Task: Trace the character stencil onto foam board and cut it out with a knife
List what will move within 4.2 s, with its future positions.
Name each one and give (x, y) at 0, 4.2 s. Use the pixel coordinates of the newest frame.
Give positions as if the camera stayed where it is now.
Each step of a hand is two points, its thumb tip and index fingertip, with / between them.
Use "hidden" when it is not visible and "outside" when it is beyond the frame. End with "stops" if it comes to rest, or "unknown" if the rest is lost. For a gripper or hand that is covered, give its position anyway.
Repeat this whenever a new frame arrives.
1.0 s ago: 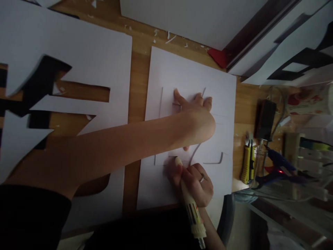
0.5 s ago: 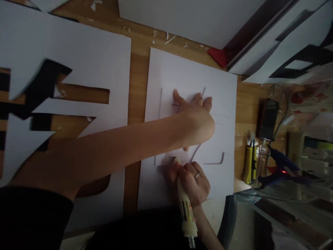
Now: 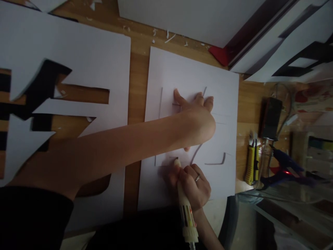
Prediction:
cream multicolor ballpoint pen: (185, 208) (259, 218)
left hand: (184, 146)/(215, 115) (184, 151)/(205, 114)
right hand: (177, 166)/(176, 183) (229, 180)/(230, 198)

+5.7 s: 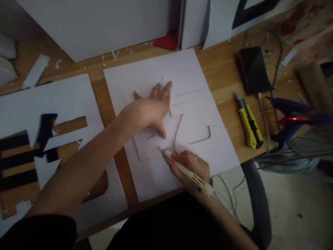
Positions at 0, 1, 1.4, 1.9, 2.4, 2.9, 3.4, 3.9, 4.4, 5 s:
cream multicolor ballpoint pen: (191, 176) (191, 179) (198, 178) (208, 178) (186, 191) (181, 190) (180, 181) (171, 177) (173, 172) (170, 175)
left hand: (168, 137)/(179, 91) (163, 139)/(179, 92) (161, 140)/(178, 93) (163, 140)/(179, 92) (163, 140)/(179, 94) (168, 128)/(169, 99) (166, 131)/(171, 112) (166, 130)/(171, 111) unknown
right hand: (168, 161)/(171, 159) (169, 157)/(171, 160) (173, 154)/(177, 159) (182, 156)/(186, 161) (160, 181)/(161, 180) (157, 185)/(157, 183) (158, 164)/(164, 166) (152, 160)/(156, 162) (152, 160)/(156, 162) (153, 157)/(155, 164)

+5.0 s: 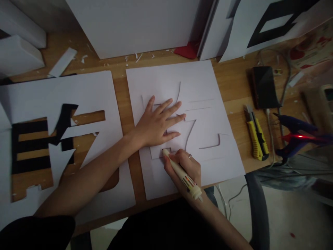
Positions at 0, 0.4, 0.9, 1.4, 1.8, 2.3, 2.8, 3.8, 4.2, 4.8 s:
cream multicolor ballpoint pen: (183, 176) (179, 180) (181, 181) (177, 181) (176, 181) (174, 181) (175, 181) (181, 178) (204, 188) (209, 167)
right hand: (166, 157)/(168, 164) (167, 158)/(167, 165) (171, 157)/(170, 165) (170, 158)/(169, 168) (169, 157)/(168, 168) (166, 160)/(166, 168) (167, 159)/(167, 168) (166, 159)/(168, 167) (182, 166)/(186, 168) (189, 159)/(199, 148)

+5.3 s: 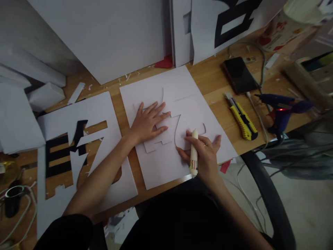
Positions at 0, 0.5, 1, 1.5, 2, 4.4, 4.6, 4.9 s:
cream multicolor ballpoint pen: (194, 154) (194, 154) (194, 155) (194, 156) (195, 155) hidden (195, 148) (193, 155)
left hand: (167, 128)/(170, 113) (167, 127)/(170, 113) (168, 128)/(163, 100) (167, 127)/(158, 102) (167, 128)/(158, 102) (161, 120)/(158, 100) (157, 116)/(159, 102) (157, 117)/(158, 104)

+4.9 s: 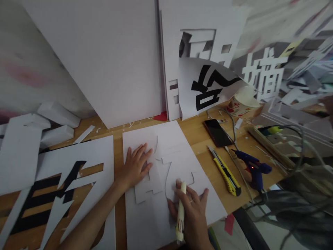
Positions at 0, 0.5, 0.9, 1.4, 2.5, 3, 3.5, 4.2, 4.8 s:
cream multicolor ballpoint pen: (181, 212) (181, 214) (182, 215) (182, 217) (179, 217) (180, 216) (180, 217) (181, 217) (229, 227)
right hand: (175, 199)/(175, 194) (174, 202)/(174, 194) (174, 202)/(175, 195) (174, 202)/(175, 194) (172, 203)/(174, 196) (171, 203)/(173, 195) (174, 203)/(175, 196) (176, 201)/(176, 196) (218, 202)/(214, 198)

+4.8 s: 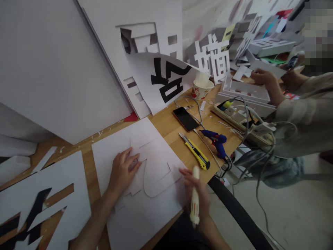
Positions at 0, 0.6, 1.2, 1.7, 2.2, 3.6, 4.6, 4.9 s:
cream multicolor ballpoint pen: (195, 197) (192, 195) (179, 216) (143, 201) (135, 205) hidden (131, 209) (133, 208)
left hand: (139, 161)/(139, 155) (129, 161)/(129, 152) (111, 190)/(116, 174) (117, 200)/(122, 188) stops
right hand: (186, 178)/(182, 176) (179, 179)/(178, 176) (167, 199)/(165, 186) (125, 193)/(136, 202) (124, 195)/(126, 203) unknown

